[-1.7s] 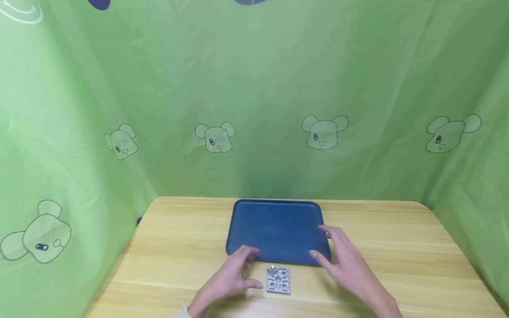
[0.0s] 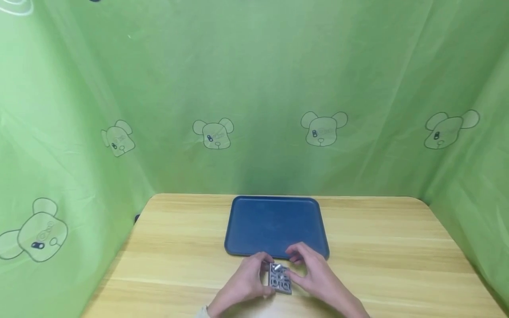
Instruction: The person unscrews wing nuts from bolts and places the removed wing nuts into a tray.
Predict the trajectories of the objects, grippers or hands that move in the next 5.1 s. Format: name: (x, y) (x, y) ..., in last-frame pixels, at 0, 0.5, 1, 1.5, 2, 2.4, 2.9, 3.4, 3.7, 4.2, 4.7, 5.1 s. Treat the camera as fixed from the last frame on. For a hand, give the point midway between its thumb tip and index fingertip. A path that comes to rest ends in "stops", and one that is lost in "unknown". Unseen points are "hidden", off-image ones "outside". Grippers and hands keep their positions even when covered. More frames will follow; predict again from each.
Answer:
square metal plate with bolt: (280, 278) (277, 275) (273, 260) (273, 252) (275, 251) stops
metal wing nut: (276, 269) (280, 267) (279, 256) (279, 250) (282, 246) stops
left hand: (286, 276) (289, 272) (289, 260) (287, 253) stops
right hand: (298, 261) (296, 262) (293, 256) (291, 246) (292, 240) (291, 239) (292, 240) (293, 241) (293, 243) stops

